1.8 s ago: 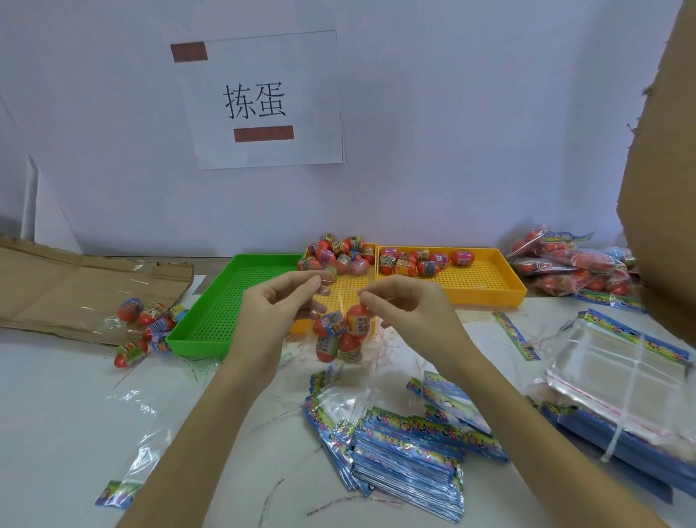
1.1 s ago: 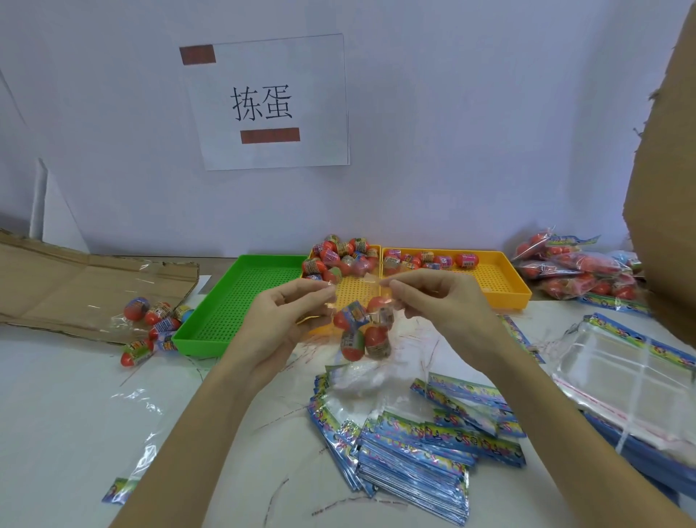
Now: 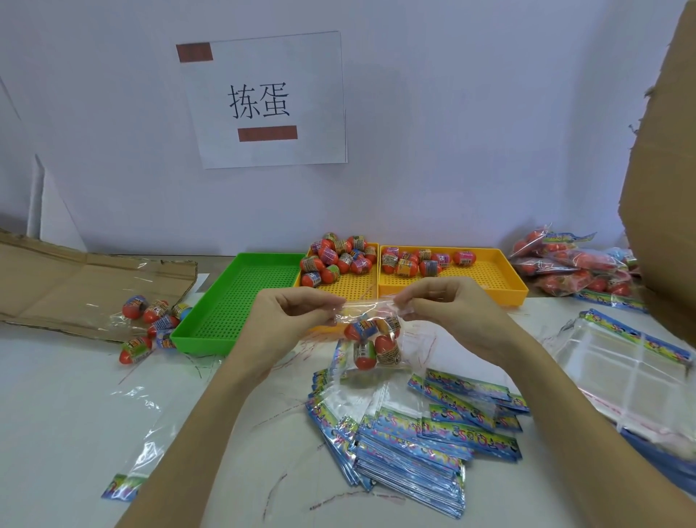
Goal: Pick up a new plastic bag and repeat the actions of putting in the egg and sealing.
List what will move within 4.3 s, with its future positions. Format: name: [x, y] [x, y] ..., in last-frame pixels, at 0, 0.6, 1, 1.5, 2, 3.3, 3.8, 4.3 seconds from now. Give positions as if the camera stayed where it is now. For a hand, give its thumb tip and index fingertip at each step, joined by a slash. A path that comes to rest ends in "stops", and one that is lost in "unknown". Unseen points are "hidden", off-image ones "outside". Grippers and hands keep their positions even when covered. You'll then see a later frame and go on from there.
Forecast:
clear bag packed with toy eggs: [372, 340] [366, 330] [360, 337] [357, 326] [350, 317] [360, 270] [355, 272] [386, 275]
left hand: [331, 314]/[340, 299] [342, 313]/[338, 299] [350, 317]/[345, 291] [349, 296]/[350, 294] [330, 289]/[330, 288] [337, 299]/[330, 265] [340, 302]/[334, 251] [301, 313]/[333, 287]
right hand: [405, 305]/[395, 301] [414, 302]/[391, 299] [376, 304]/[374, 284] [392, 281]/[377, 305] [377, 288]/[378, 294] [396, 277]/[401, 276] [396, 274]/[389, 283] [395, 292]/[397, 257]

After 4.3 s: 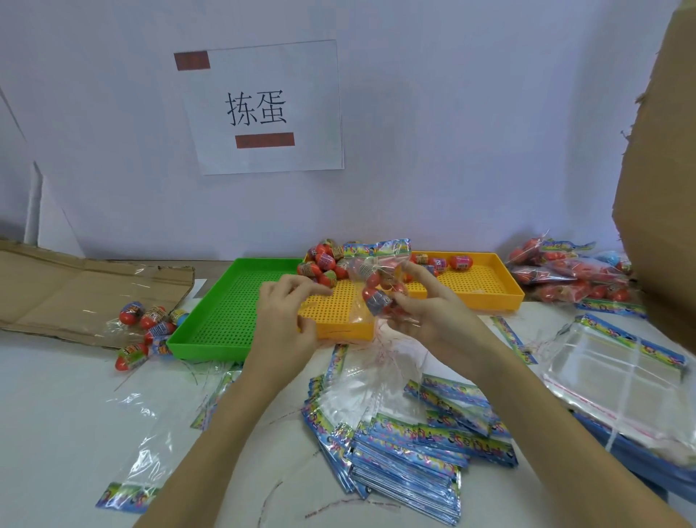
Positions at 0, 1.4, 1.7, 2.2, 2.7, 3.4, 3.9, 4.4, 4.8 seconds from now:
clear bag packed with toy eggs: [381, 281] [521, 262] [494, 277] stops
clear bag with colorful header: hidden hidden [412, 377] [385, 295] [360, 297] [355, 298] [353, 295] [351, 327] [366, 313]
left hand: [298, 319]/[330, 293] [405, 366]/[422, 340] [433, 407]/[438, 377] [349, 297]/[360, 301] [349, 296]/[338, 292] [342, 292]/[331, 306] [355, 312]/[349, 296] [361, 323]/[364, 318] [326, 309]/[347, 272]
right hand: [392, 298]/[393, 263] [470, 284]/[482, 272] [456, 290]/[439, 279] [433, 250]/[401, 276] [411, 298]/[407, 294] [403, 274]/[392, 296] [407, 283]/[399, 298] [437, 254]/[388, 320] [408, 295]/[402, 291]

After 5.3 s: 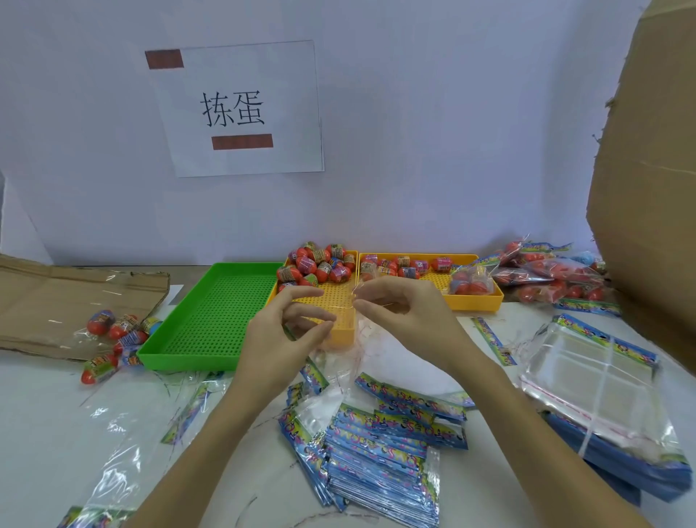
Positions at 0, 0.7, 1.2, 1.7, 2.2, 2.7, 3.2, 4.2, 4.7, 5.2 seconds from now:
clear bag with colorful header: [335, 340] [329, 321] [327, 331] [329, 333] [315, 330] [312, 327] [324, 335] [326, 338] [325, 351] [324, 337]
red toy egg with yellow label: [386, 275] [386, 275] [386, 275] [385, 273] [385, 271] [371, 263] [369, 253] [329, 303] [313, 322] [299, 340]
left hand: [330, 326]/[323, 296] [338, 320]/[319, 291] [353, 345]/[323, 272] [341, 338]/[333, 316] [321, 317]/[314, 300] [318, 315]/[310, 301] [327, 319]/[327, 311] [340, 317]/[338, 312] [328, 331]/[340, 313] [327, 306]/[327, 314]
right hand: [357, 303]/[355, 292] [362, 298]/[355, 309] [353, 308]/[358, 319] [379, 269]/[364, 288] [382, 274]/[374, 263] [384, 259]/[374, 247] [369, 263]/[373, 245] [332, 302]/[343, 289] [319, 329]/[312, 326] [359, 285]/[349, 287]

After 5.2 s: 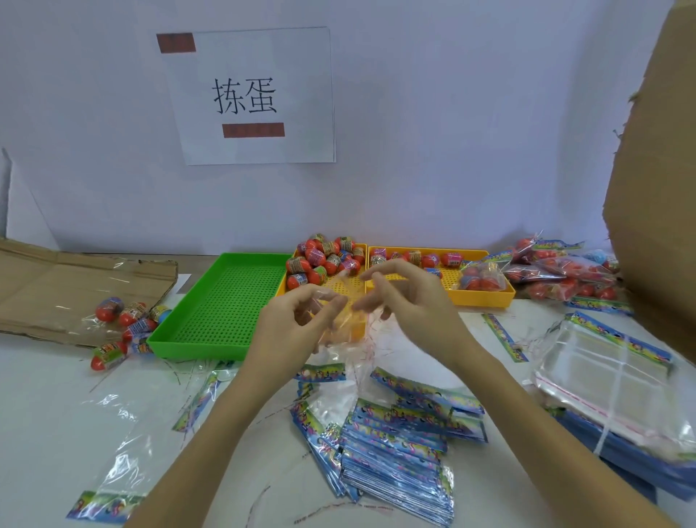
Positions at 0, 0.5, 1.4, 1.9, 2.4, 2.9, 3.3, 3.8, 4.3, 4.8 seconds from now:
clear bag with colorful header: [337, 329] [313, 328] [341, 334] [337, 331] [341, 329] [341, 330] [340, 336] [340, 346] [332, 328] [314, 320]
red toy egg with yellow label: [312, 331] [297, 347] [319, 328] [316, 329] [319, 330] [319, 339] [319, 347] [320, 353] [314, 342] [297, 338]
red toy egg with blue label: [432, 274] [428, 274] [351, 288] [358, 292] [362, 282] [357, 291] [345, 328] [344, 364] [338, 345] [314, 340]
left hand: [341, 297]/[340, 306] [305, 276]/[324, 296] [353, 333]/[347, 300] [349, 330]/[346, 292] [352, 333]/[351, 287] [348, 307]/[348, 287] [347, 300]/[353, 286] [356, 310]/[356, 290] [338, 305]/[334, 293] [314, 297]/[313, 294]
right hand: [374, 277]/[364, 279] [413, 277]/[416, 278] [359, 295]/[342, 274] [369, 293]/[349, 278] [373, 288]/[355, 270] [364, 298]/[354, 284] [347, 302]/[341, 308] [336, 335]/[324, 333] [371, 284]/[366, 283] [385, 270]/[375, 251]

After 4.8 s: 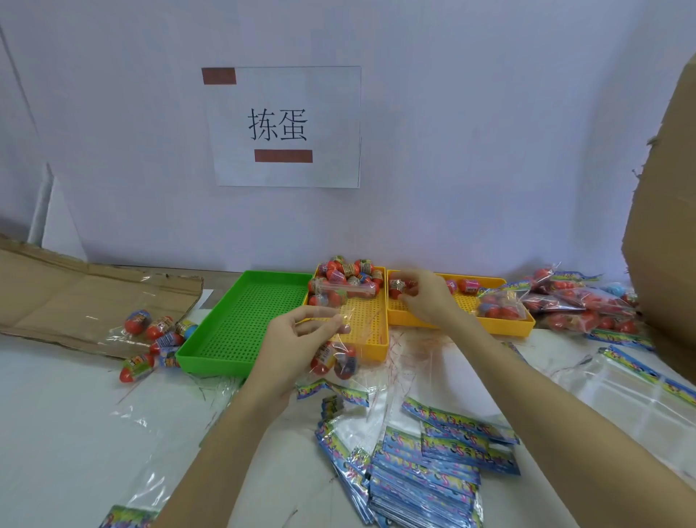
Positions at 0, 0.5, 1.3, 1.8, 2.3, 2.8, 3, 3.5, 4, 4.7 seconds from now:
clear bag with colorful header: [339, 342] [352, 352] [362, 360] [361, 362] [361, 365] [367, 367] [368, 363] [376, 355] [372, 354] [376, 340]
red toy egg with yellow label: [323, 359] [338, 366] hidden hidden [344, 364] [354, 368] [354, 372] [367, 365] [362, 361] [357, 337]
red toy egg with blue label: [346, 363] [360, 370] [370, 373] [367, 375] [364, 375] [372, 380] [377, 377] [390, 368] [384, 367] [380, 354]
red toy egg with green label: [397, 287] [403, 276] [370, 327] [385, 315] [401, 302] [380, 322] [374, 333] [372, 332] [371, 337] [396, 324]
left hand: [341, 319]/[339, 316] [360, 329]/[353, 315] [383, 345]/[379, 308] [377, 335]/[376, 307] [354, 311]/[370, 311] [367, 319]/[380, 310] [372, 318]/[384, 309] [362, 318]/[371, 298] [370, 319]/[366, 301] [385, 350]/[379, 321]
right hand: [405, 294]/[395, 275] [409, 274]/[410, 263] [380, 322]/[381, 308] [386, 318]/[389, 302] [401, 305]/[407, 292] [385, 316]/[388, 308] [386, 316]/[371, 326] [388, 320]/[391, 317] [377, 326]/[384, 295] [380, 328]/[388, 286]

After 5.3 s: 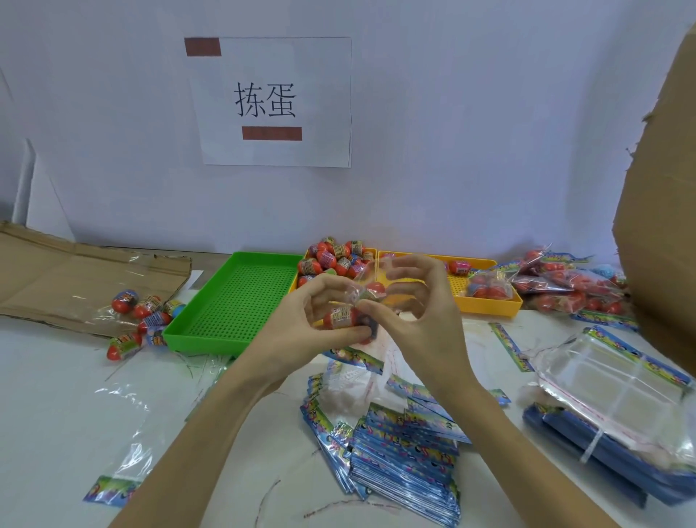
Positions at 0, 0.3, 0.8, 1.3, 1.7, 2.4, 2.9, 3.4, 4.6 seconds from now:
clear bag with colorful header: [359, 316] [354, 325] [330, 311] [337, 310] [348, 313] [356, 327] [357, 323] [351, 342] [362, 349]
red toy egg with yellow label: [340, 318] [341, 344] [323, 327] [327, 331] [340, 337] hidden hidden [335, 355] hidden
red toy egg with blue label: [365, 329] [367, 344] [348, 321] [353, 324] [364, 329] [361, 338] [362, 341] [363, 364] [365, 368]
red toy egg with green label: [368, 293] [352, 303] [309, 292] [319, 296] [338, 304] [347, 314] [350, 309] [346, 331] hidden
red toy egg with printed label: [439, 268] [439, 268] [437, 260] [437, 255] [405, 255] [375, 307] [371, 310] [369, 334] [372, 338]
left hand: [372, 335]/[360, 290] [368, 318]/[350, 296] [333, 298]/[330, 290] [340, 307]/[332, 276] [358, 318]/[347, 285] [369, 329]/[362, 290] [368, 316]/[362, 282] [357, 303]/[355, 298] [367, 304]/[376, 295]
right hand: [359, 302]/[393, 262] [360, 310]/[373, 262] [412, 272]/[404, 263] [429, 260]/[437, 248] [400, 264]/[410, 243] [374, 318]/[366, 296] [380, 303]/[376, 300] [384, 302]/[379, 303] [386, 293]/[384, 290]

